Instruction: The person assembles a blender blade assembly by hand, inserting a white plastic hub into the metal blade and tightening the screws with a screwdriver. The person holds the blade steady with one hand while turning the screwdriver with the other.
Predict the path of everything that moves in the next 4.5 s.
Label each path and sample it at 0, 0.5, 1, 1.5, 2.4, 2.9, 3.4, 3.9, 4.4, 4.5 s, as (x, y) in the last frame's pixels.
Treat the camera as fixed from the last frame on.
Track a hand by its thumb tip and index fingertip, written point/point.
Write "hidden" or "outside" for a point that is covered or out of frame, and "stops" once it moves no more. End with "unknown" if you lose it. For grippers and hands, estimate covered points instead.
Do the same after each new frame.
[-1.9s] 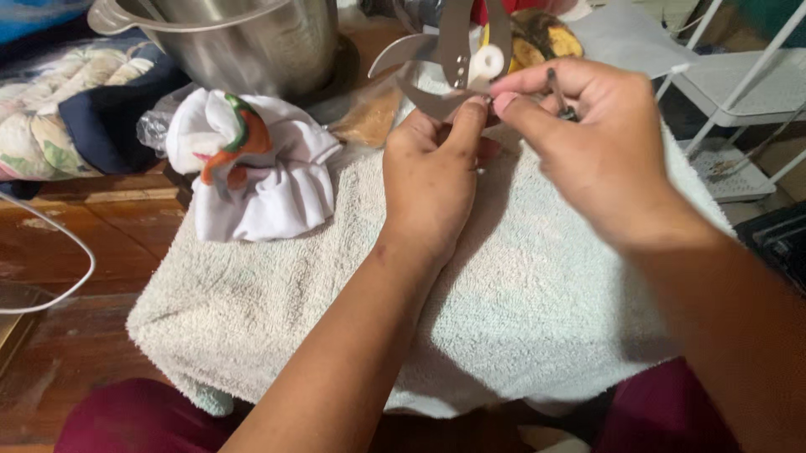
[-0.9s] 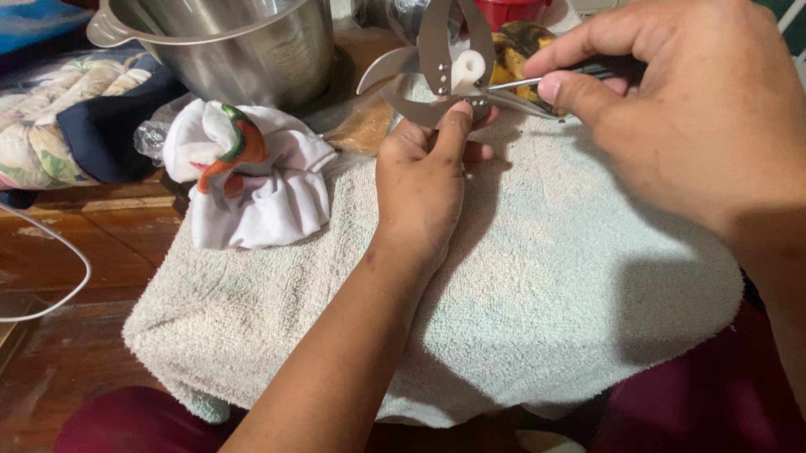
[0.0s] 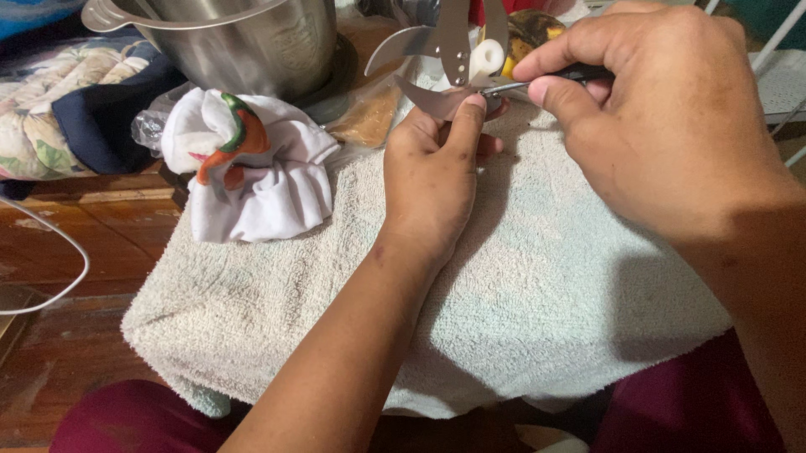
blender blade assembly with white hub: (466, 62) (468, 65) (476, 72) (474, 78) (456, 78) (460, 81) (460, 78) (454, 78) (463, 80) (463, 80)
black-handled screwdriver: (559, 77) (551, 80) (531, 93) (539, 99) (524, 99) (500, 111) (478, 110) (503, 121) (479, 113) (484, 111)
single curved metal blade: (496, 24) (495, 28) (501, 30) (504, 34) (486, 35) (487, 38) (487, 37) (485, 39) (495, 38) (492, 37)
left hand: (478, 97)/(494, 96) (478, 100)/(492, 98) (484, 113)/(496, 109) (477, 114)/(486, 121) (458, 112)/(475, 123) (460, 119)/(465, 135) (460, 112)/(470, 129) (455, 118)/(456, 134) (464, 116)/(474, 122) (462, 117)/(468, 123)
right hand: (536, 82)/(529, 69) (524, 89)/(522, 70) (521, 87)/(525, 84) (545, 116)/(548, 124) (511, 112)/(532, 101) (505, 89)/(505, 145) (484, 102)/(500, 128) (492, 129)/(510, 115) (481, 91)/(490, 104) (500, 102)/(528, 116)

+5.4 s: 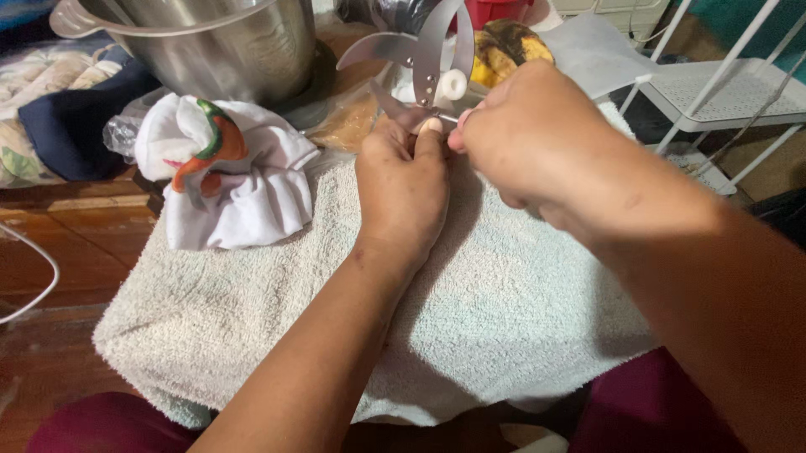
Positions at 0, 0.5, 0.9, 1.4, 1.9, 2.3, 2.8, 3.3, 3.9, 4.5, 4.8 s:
blender blade assembly with white hub: (433, 83) (419, 75) (425, 76) (446, 84) (443, 88) (447, 73) (465, 33) (434, 58) (429, 65) (440, 69) (461, 75)
black-handled screwdriver: (451, 121) (514, 101) (507, 111) (477, 118) (489, 138) (573, 75) (530, 144) (549, 167) (543, 100) (529, 100) (518, 97)
single curved metal blade: (463, 42) (450, 39) (455, 39) (477, 47) (480, 45) (493, 32) (518, 57) (479, 110) (475, 106) (477, 113) (482, 118)
left hand: (436, 118)/(441, 114) (429, 108)/(450, 113) (432, 109)/(450, 116) (443, 121)/(453, 114) (441, 120)/(453, 114) (437, 108)/(459, 99) (462, 86)/(453, 75) (450, 104)/(417, 91) (446, 115)/(434, 68) (443, 115)/(437, 63) (444, 115)/(442, 64)
right hand: (466, 130)/(460, 147) (493, 113)/(504, 114) (493, 120)/(499, 120) (487, 106)/(483, 134) (480, 126)/(473, 134) (507, 47)/(502, 64) (522, 59)/(507, 69) (527, 119)/(517, 135) (528, 105)/(512, 92) (521, 102)/(512, 88) (517, 102)/(516, 87)

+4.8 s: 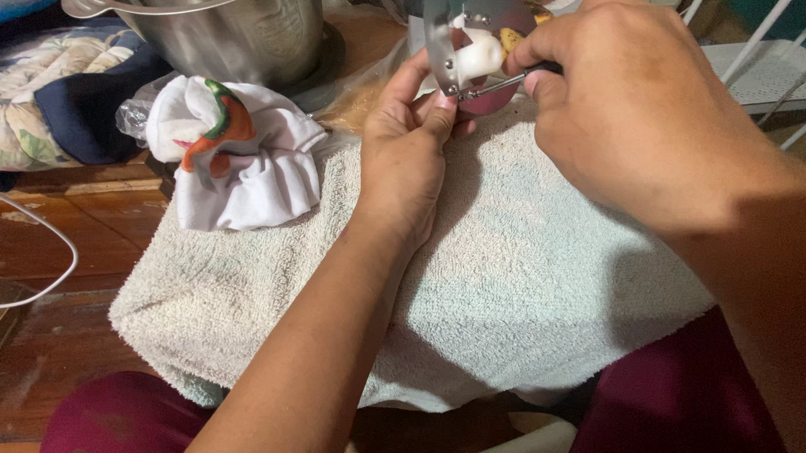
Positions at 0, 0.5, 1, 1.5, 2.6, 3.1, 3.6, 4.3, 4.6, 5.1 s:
blender blade assembly with white hub: (469, 53) (462, 50) (462, 55) (454, 46) (455, 47) (455, 44) (458, 53) (450, 58) (447, 54) (448, 51)
black-handled screwdriver: (529, 73) (507, 77) (500, 87) (502, 79) (498, 79) (492, 84) (524, 82) (504, 107) (547, 131) (519, 95)
single curved metal blade: (491, 98) (485, 97) (479, 102) stops
small metal screw: hidden hidden hidden hidden hidden hidden (455, 99) (451, 103) (466, 118) (491, 143)
left hand: (451, 96)/(449, 42) (449, 93)/(443, 41) (448, 97)/(439, 48) (440, 90)/(433, 44) (442, 92)/(435, 45) (443, 91)/(436, 44) (443, 96)/(436, 49) (438, 93)/(435, 48) (433, 94)/(427, 49) (433, 93)/(427, 51)
right hand: (528, 78)/(527, 63) (511, 60)/(519, 55) (519, 78)/(539, 90) (511, 63)/(534, 85) (494, 54)/(513, 51) (490, 75)/(510, 56) (501, 100)/(497, 75) (462, 106)/(467, 94) (495, 140)/(505, 126) (521, 100)/(517, 113)

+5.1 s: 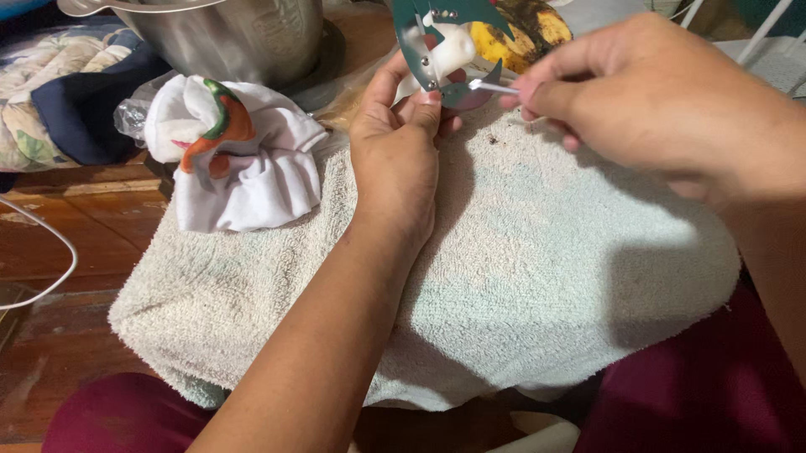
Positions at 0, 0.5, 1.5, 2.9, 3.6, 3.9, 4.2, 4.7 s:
black-handled screwdriver: (519, 92) (528, 84) (491, 68) (472, 89) (464, 92) (503, 75) (474, 86) (508, 75)
right hand: (521, 96)/(517, 109) (491, 95)/(490, 78) (488, 69)/(475, 55) (487, 79)/(496, 81) (485, 60)/(475, 61) (473, 76)/(484, 36) (489, 62)/(482, 50) (481, 78)/(479, 51)

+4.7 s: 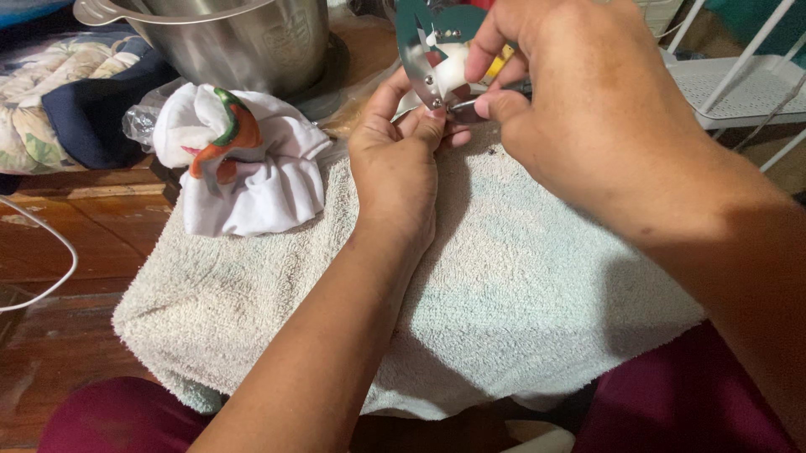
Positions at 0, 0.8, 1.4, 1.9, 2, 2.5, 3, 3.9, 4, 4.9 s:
blender blade assembly with white hub: (448, 63) (453, 62) (443, 68) (428, 57) (430, 56) (447, 44) (433, 55) (445, 51) (442, 54) (456, 56)
black-handled screwdriver: (510, 89) (515, 98) (532, 137) (540, 165) (562, 138) (541, 141) (545, 115) (559, 89) (570, 89) (560, 82)
single curved metal blade: (467, 113) (467, 111) (489, 191) (482, 160) (481, 155) (477, 131) (497, 112) (478, 129) (494, 111) (490, 106)
left hand: (438, 104)/(430, 63) (442, 103)/(434, 62) (431, 98)/(428, 63) (427, 106)/(412, 59) (429, 104)/(415, 59) (447, 103)/(435, 49) (458, 92)/(434, 50) (478, 98)/(443, 46) (476, 98)/(445, 45) (488, 92)/(463, 51)
right hand: (484, 91)/(483, 66) (490, 102)/(480, 94) (486, 140)/(488, 123) (493, 181)/(500, 166) (513, 144)/(510, 147) (494, 108)/(485, 115) (504, 85)/(473, 106) (495, 100)/(501, 102) (503, 93)/(508, 95) (499, 94)/(492, 105)

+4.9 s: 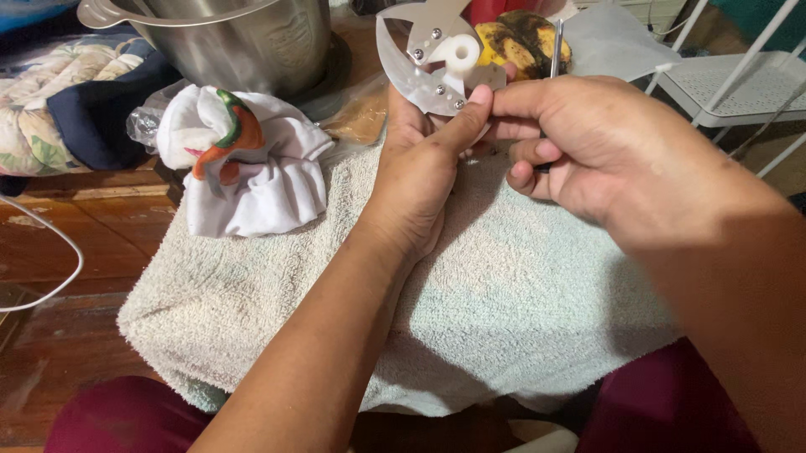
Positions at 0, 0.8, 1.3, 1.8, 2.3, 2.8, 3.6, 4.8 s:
blender blade assembly with white hub: (450, 58) (458, 37) (435, 46) (431, 53) (448, 51) (465, 55) (471, 62) (466, 55)
black-handled screwdriver: (554, 82) (529, 153) (560, 120) (498, 177) (572, 87) (575, 85) (562, 90) (552, 113)
single curved metal blade: (485, 107) (424, 108) (415, 111) (412, 115) (428, 114) (428, 120) stops
small metal screw: (449, 193) (449, 193) (449, 193) (452, 192) (489, 96) (489, 101) (479, 106) (479, 98)
left hand: (482, 93)/(458, 52) (470, 92)/(476, 57) (447, 95)/(452, 70) (439, 93)/(448, 72) (457, 94)/(460, 69) (475, 100)/(468, 54) (475, 106)/(471, 66) (475, 104)/(467, 60)
right hand: (493, 94)/(487, 105) (480, 79)/(477, 92) (491, 115)/(476, 137) (462, 202)/(476, 186) (498, 84)/(502, 96) (497, 88)/(504, 91) (486, 96)/(496, 89) (488, 97)/(504, 87)

